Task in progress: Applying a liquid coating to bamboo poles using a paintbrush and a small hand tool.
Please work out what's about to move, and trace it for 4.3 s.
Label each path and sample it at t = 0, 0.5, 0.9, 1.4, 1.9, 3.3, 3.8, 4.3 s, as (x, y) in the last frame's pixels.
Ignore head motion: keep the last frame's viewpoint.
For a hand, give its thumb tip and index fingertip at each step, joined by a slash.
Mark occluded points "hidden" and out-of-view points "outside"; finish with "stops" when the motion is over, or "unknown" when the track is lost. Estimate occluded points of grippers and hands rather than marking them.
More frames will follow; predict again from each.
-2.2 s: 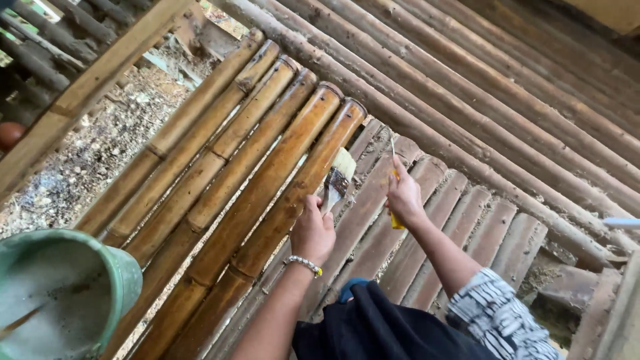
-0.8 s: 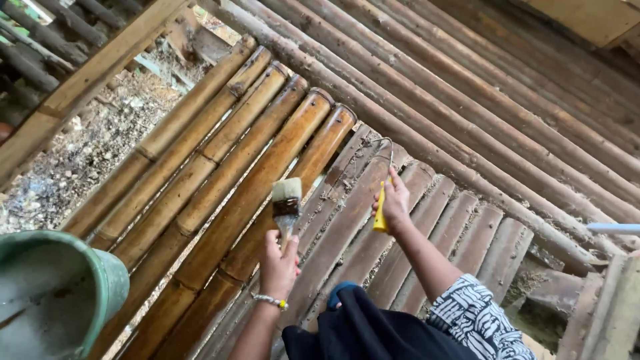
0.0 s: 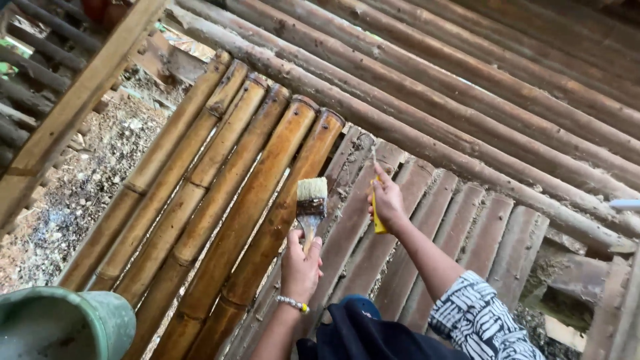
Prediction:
wooden-handled paintbrush: (311, 212) (310, 211) (318, 209) (314, 207) (311, 212) (307, 219) (302, 227) (304, 232)
yellow-handled wire hook tool: (376, 187) (381, 183) (377, 181) (368, 195) (379, 201) (375, 195) (372, 220) (389, 222)
left hand: (318, 238)/(311, 240) (318, 236)/(311, 238) (325, 234)/(317, 231) (322, 233)/(314, 230) (318, 237)/(310, 233) (315, 245)/(308, 241) (311, 253)/(302, 249) (313, 259)/(302, 253)
right hand: (376, 181)/(377, 163) (380, 184)/(385, 163) (378, 179)/(380, 163) (362, 205)/(359, 180) (370, 209)/(372, 182) (376, 193)/(375, 176) (372, 217)/(368, 200) (374, 225)/(374, 200)

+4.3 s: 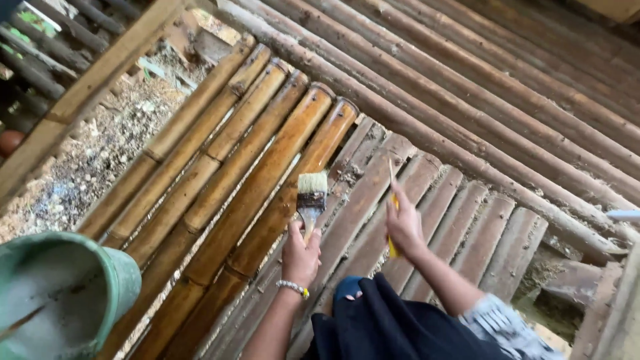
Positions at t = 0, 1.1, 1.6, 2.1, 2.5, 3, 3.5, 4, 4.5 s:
wooden-handled paintbrush: (311, 205) (326, 197) (322, 198) (313, 204) (307, 210) (295, 220) (295, 230) (287, 233) (287, 236)
yellow-handled wire hook tool: (394, 202) (383, 166) (380, 192) (379, 198) (383, 201) (377, 209) (378, 211) (374, 208) (363, 215)
left hand: (318, 231)/(308, 227) (331, 223)/(322, 219) (328, 223)/(319, 220) (319, 230)/(311, 227) (312, 236)/(304, 232) (301, 246)/(292, 240) (303, 258)/(292, 253) (296, 261)/(286, 256) (295, 261)/(285, 257)
right hand: (380, 204)/(381, 181) (386, 162)/(387, 148) (378, 193)/(376, 177) (371, 196)/(368, 174) (374, 199)/(367, 181) (369, 208)/(368, 193) (371, 206)/(372, 191) (369, 204)/(367, 188) (366, 215)/(361, 199)

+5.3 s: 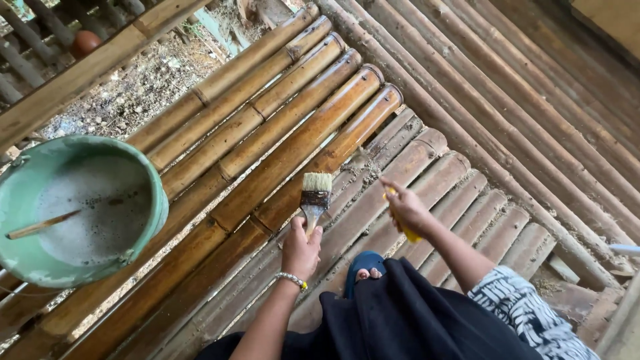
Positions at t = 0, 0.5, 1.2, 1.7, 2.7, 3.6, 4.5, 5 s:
wooden-handled paintbrush: (314, 203) (315, 203) (316, 208) (316, 209) (317, 211) (319, 212) (297, 217) (305, 221)
yellow-handled wire hook tool: (393, 198) (425, 193) (407, 203) (393, 213) (405, 208) (404, 209) (393, 201) (425, 184)
left hand: (319, 228)/(309, 224) (316, 229)/(308, 225) (320, 235)/(310, 229) (323, 238)/(310, 231) (322, 239)/(312, 233) (325, 239)/(313, 233) (304, 244)/(294, 239) (308, 248)/(297, 242)
right hand: (390, 194)/(382, 182) (418, 198)/(412, 183) (403, 221)/(403, 184) (391, 244)/(395, 205) (388, 226)/(391, 200) (391, 213)/(390, 198) (385, 213)/(375, 212) (412, 198)/(406, 199)

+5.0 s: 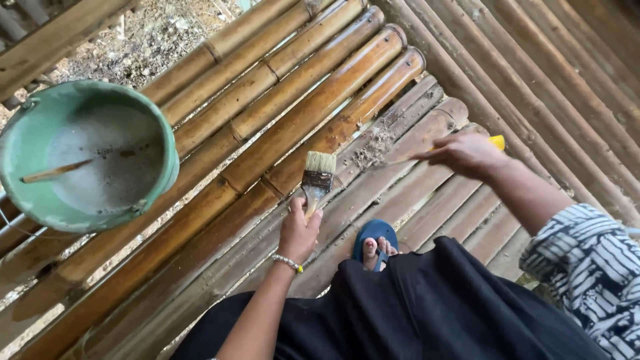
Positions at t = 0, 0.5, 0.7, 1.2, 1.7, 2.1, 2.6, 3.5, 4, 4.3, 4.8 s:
wooden-handled paintbrush: (316, 184) (313, 181) (308, 181) (305, 183) (304, 187) (297, 183) (299, 182) (303, 184) (312, 186) (315, 187) (319, 184)
yellow-handled wire hook tool: (443, 152) (425, 163) (418, 166) (372, 207) (396, 178) (380, 189) (412, 167) (411, 188) (437, 167) (402, 178) (420, 186)
left hand: (318, 211)/(307, 205) (315, 208)/(305, 200) (308, 210)/(297, 202) (308, 210)/(298, 201) (308, 215)/(297, 206) (302, 211)/(290, 201) (303, 210)/(292, 201) (306, 211)/(297, 204) (313, 214)/(305, 206) (315, 213)/(307, 205) (319, 212)/(310, 204)
right hand: (428, 166)/(421, 167) (408, 174)/(403, 174) (397, 181)/(396, 181) (366, 216)/(354, 214) (386, 188)/(381, 188) (369, 199)/(358, 198) (407, 174)/(401, 171) (401, 200)/(392, 197) (427, 177)/(416, 172) (399, 184)/(385, 181) (407, 194)/(399, 188)

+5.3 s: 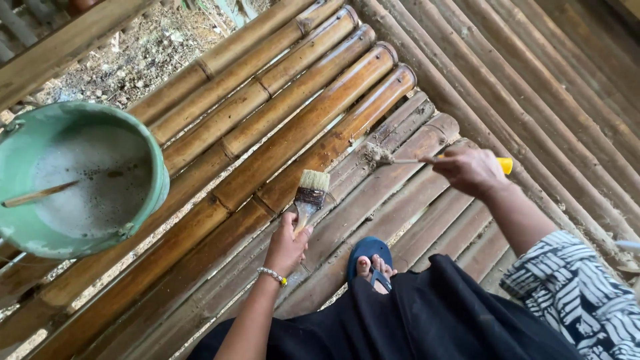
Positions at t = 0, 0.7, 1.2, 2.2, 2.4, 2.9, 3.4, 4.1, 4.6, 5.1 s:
yellow-handled wire hook tool: (445, 161) (437, 152) (428, 154) (403, 197) (410, 184) (402, 205) (399, 192) (431, 197) (426, 189) (425, 189)
right hand: (431, 169)/(433, 166) (428, 162)/(419, 162) (400, 158)/(406, 155) (405, 185)/(398, 179) (413, 177)/(406, 172) (401, 200)/(392, 199) (388, 175)/(382, 180) (426, 175)/(419, 176) (420, 181)/(431, 175) (399, 196)/(405, 206)

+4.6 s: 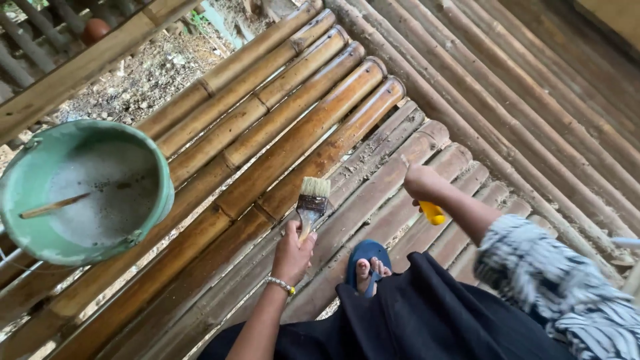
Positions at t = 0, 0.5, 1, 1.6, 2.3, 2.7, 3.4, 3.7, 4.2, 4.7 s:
wooden-handled paintbrush: (311, 208) (306, 201) (301, 204) (315, 200) (330, 196) (362, 162) (381, 146) (383, 147) (376, 142) (343, 152)
yellow-handled wire hook tool: (420, 189) (419, 189) (421, 161) (417, 161) (447, 122) (457, 118) (473, 104) (474, 106) (481, 105) (411, 190)
left hand: (313, 236)/(305, 230) (308, 229)/(299, 222) (304, 232)/(294, 224) (318, 229)/(309, 222) (331, 221)/(322, 215) (362, 185)/(351, 179) (378, 167)/(370, 163) (382, 170)/(373, 164) (373, 164)/(365, 159) (346, 175)/(336, 172)
right hand: (413, 182)/(424, 176) (394, 197)/(401, 207) (397, 163)/(395, 165) (400, 174)/(394, 179) (424, 132)/(417, 139) (429, 135)/(426, 133) (453, 114)/(444, 127) (456, 110)/(446, 125) (461, 102)/(458, 104) (401, 173)/(401, 174)

